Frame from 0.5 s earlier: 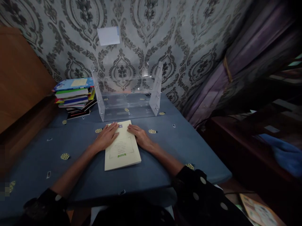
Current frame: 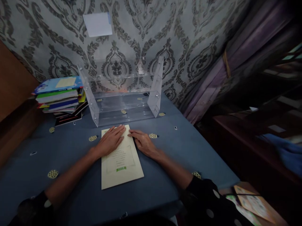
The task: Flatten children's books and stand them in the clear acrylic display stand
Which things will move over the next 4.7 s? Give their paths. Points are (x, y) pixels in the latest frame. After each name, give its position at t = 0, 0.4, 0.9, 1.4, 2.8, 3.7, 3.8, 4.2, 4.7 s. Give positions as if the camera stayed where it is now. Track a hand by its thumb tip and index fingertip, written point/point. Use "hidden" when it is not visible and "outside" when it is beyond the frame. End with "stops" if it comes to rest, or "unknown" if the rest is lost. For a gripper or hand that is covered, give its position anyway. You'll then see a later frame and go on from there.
left hand: (124, 138)/(127, 129) (129, 136)/(132, 128) (118, 139)/(117, 129) (140, 190)/(145, 163) (113, 138)/(115, 131) (124, 136)/(127, 128) (125, 137)/(128, 129) (126, 144)/(130, 135) (129, 158)/(134, 147)
right hand: (136, 138)/(126, 136) (137, 138)/(126, 134) (135, 137)/(127, 132) (135, 135)/(128, 127) (121, 139)/(120, 131) (130, 136)/(123, 129) (130, 138)/(123, 130) (133, 144)/(124, 136) (138, 159)/(127, 148)

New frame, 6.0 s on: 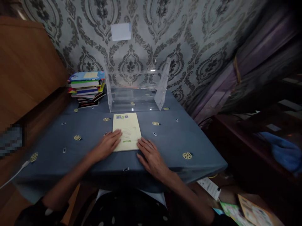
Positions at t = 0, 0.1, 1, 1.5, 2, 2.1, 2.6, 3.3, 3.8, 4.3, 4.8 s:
cream and green children's book: (126, 132) (126, 132) (126, 132) (126, 131) (127, 137) (127, 140) (128, 146) (123, 137) (127, 112) (126, 130) (126, 132)
left hand: (119, 140)/(123, 134) (118, 131)/(121, 126) (114, 155)/(119, 144) (120, 155)/(121, 143) (122, 168)/(122, 150) (119, 169)/(122, 154) (114, 169)/(121, 160) (110, 147)/(115, 135) (112, 109)/(115, 111) (116, 116)/(114, 111) (115, 121)/(115, 118)
right hand: (139, 154)/(134, 144) (134, 152)/(130, 142) (122, 147)/(119, 139) (131, 144)/(128, 134) (131, 161)/(129, 143) (133, 169)/(130, 149) (138, 170)/(130, 161) (136, 145)/(135, 138) (142, 114)/(140, 117) (136, 117)/(137, 119) (136, 125)/(133, 122)

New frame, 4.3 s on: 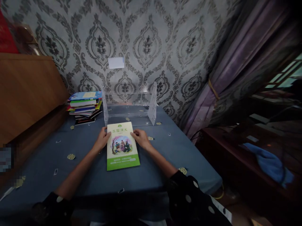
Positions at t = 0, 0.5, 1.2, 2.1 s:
left hand: (111, 132)/(110, 128) (110, 137)/(111, 134) (122, 136)/(125, 132) (131, 156)/(138, 152)
right hand: (131, 133)/(131, 135) (131, 141)/(127, 138) (130, 141)/(126, 138) (135, 133)/(132, 129)

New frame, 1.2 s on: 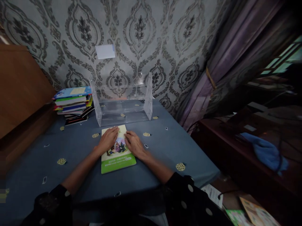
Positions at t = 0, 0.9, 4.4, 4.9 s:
cream and green children's book: (117, 149) (117, 146) (124, 137) (123, 138)
left hand: (117, 134)/(120, 130) (127, 156)/(134, 150) (108, 124)/(112, 124) (110, 125)/(114, 126)
right hand: (125, 139)/(122, 136) (130, 130)/(127, 126) (138, 124)/(133, 124) (136, 126)/(132, 130)

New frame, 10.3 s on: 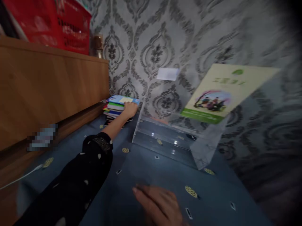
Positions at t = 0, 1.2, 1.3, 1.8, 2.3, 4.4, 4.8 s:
light blue children's book: (123, 100) (117, 128) (118, 128) (116, 149) (113, 155) (169, 182) (168, 193)
left hand: (137, 107)/(135, 107) (107, 122)/(105, 116) (108, 121)/(106, 116) (108, 132)/(108, 128) (108, 143)/(110, 138) (154, 177)/(165, 171) (161, 176)/(163, 166)
right hand: (143, 204)/(128, 190) (134, 181)/(133, 179) (134, 181)/(132, 179) (136, 180)/(133, 177) (143, 177)/(137, 173) (184, 188)/(180, 175) (179, 183)/(174, 172)

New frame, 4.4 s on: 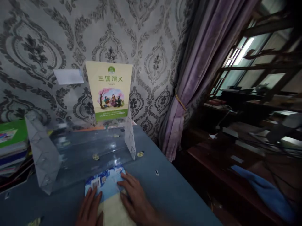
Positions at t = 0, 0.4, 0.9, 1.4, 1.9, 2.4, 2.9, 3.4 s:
light blue children's book: (110, 201) (112, 217) (104, 224) outside (104, 224) (110, 225) (109, 221) outside
left hand: (97, 208)/(103, 193) (98, 205)/(100, 187) (93, 202)/(93, 185) (89, 199)/(92, 187) (91, 196)/(93, 182) (95, 197)/(95, 184) (97, 193)/(104, 176) (100, 190)/(104, 176)
right hand: (124, 193)/(118, 182) (119, 192)/(113, 183) (115, 199)/(110, 188) (114, 199)/(109, 191) (111, 182)/(107, 175) (118, 176)/(112, 168) (122, 173)/(114, 168) (106, 193)/(99, 180)

